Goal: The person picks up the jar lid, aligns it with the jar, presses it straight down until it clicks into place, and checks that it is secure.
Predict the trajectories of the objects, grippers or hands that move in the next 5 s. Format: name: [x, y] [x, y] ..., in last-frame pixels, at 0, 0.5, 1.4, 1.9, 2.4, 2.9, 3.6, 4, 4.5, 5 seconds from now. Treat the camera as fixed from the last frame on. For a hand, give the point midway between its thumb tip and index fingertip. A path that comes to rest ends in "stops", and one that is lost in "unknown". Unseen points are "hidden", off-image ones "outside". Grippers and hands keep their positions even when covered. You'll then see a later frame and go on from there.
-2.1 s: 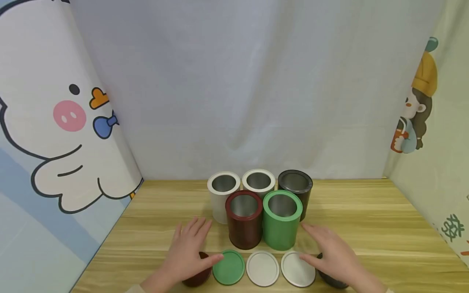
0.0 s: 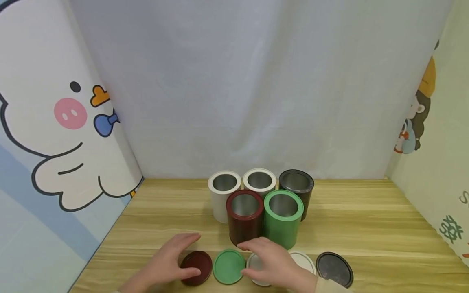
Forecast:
dark red jar lid: [196, 268] [196, 268] [196, 268] [196, 268] [196, 267] [196, 267] [196, 266] [196, 262] [195, 250] [192, 239]
left hand: [200, 245] [198, 251] [193, 256] [193, 257] [194, 258] [193, 258] [192, 257] [191, 252] [189, 242] [185, 232]
right hand: [236, 252] [218, 257] [204, 256] [202, 259] [202, 259] [202, 259] [201, 257] [201, 252] [201, 240] [200, 231]

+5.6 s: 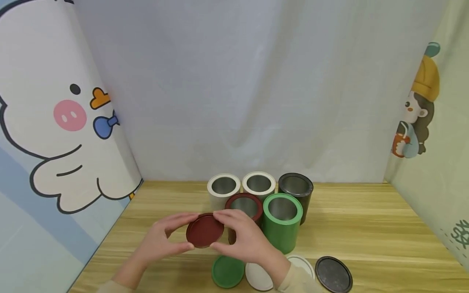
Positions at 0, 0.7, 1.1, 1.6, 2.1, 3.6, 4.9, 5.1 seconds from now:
dark red jar lid: [205, 230] [222, 221] [231, 216] [238, 210] [242, 206] stops
left hand: [197, 225] [212, 216] [221, 212] [228, 206] [233, 202] stops
right hand: [211, 224] [227, 216] [236, 212] [243, 206] [247, 201] [247, 202] stops

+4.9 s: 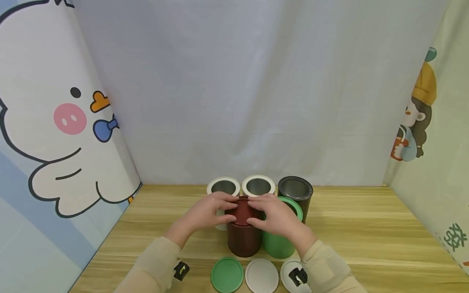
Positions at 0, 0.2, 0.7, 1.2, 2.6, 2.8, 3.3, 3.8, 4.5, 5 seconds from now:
right hand: [245, 208] [245, 208] [245, 208] [244, 208] [245, 208] [245, 208] [246, 208] [250, 212] [254, 223] [254, 233]

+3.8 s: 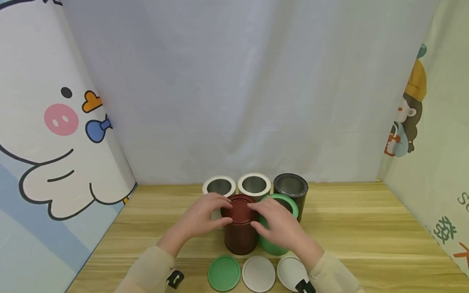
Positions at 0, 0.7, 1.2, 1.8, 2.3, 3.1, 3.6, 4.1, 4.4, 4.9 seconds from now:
left hand: [229, 210] [227, 218] [222, 227] [221, 248] [223, 259] [221, 263] stops
right hand: [246, 210] [249, 221] [250, 231] [243, 249] [237, 260] [234, 264] [234, 264] [232, 265] stops

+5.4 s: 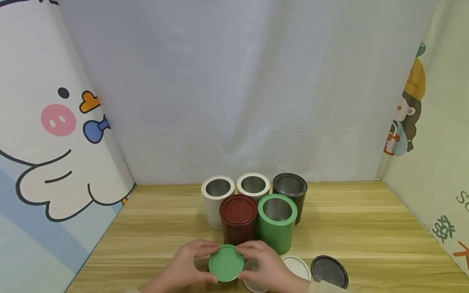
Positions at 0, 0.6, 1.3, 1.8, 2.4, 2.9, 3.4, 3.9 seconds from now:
green jar lid: [226, 263] [230, 255] [239, 245] [245, 239] [260, 224] [272, 211] [277, 206] [279, 207]
left hand: [218, 256] [222, 247] [229, 240] [235, 235] [249, 221] [259, 210] [264, 204] [266, 203]
right hand: [233, 254] [236, 249] [244, 240] [250, 234] [265, 220] [276, 210] [280, 205] [281, 204]

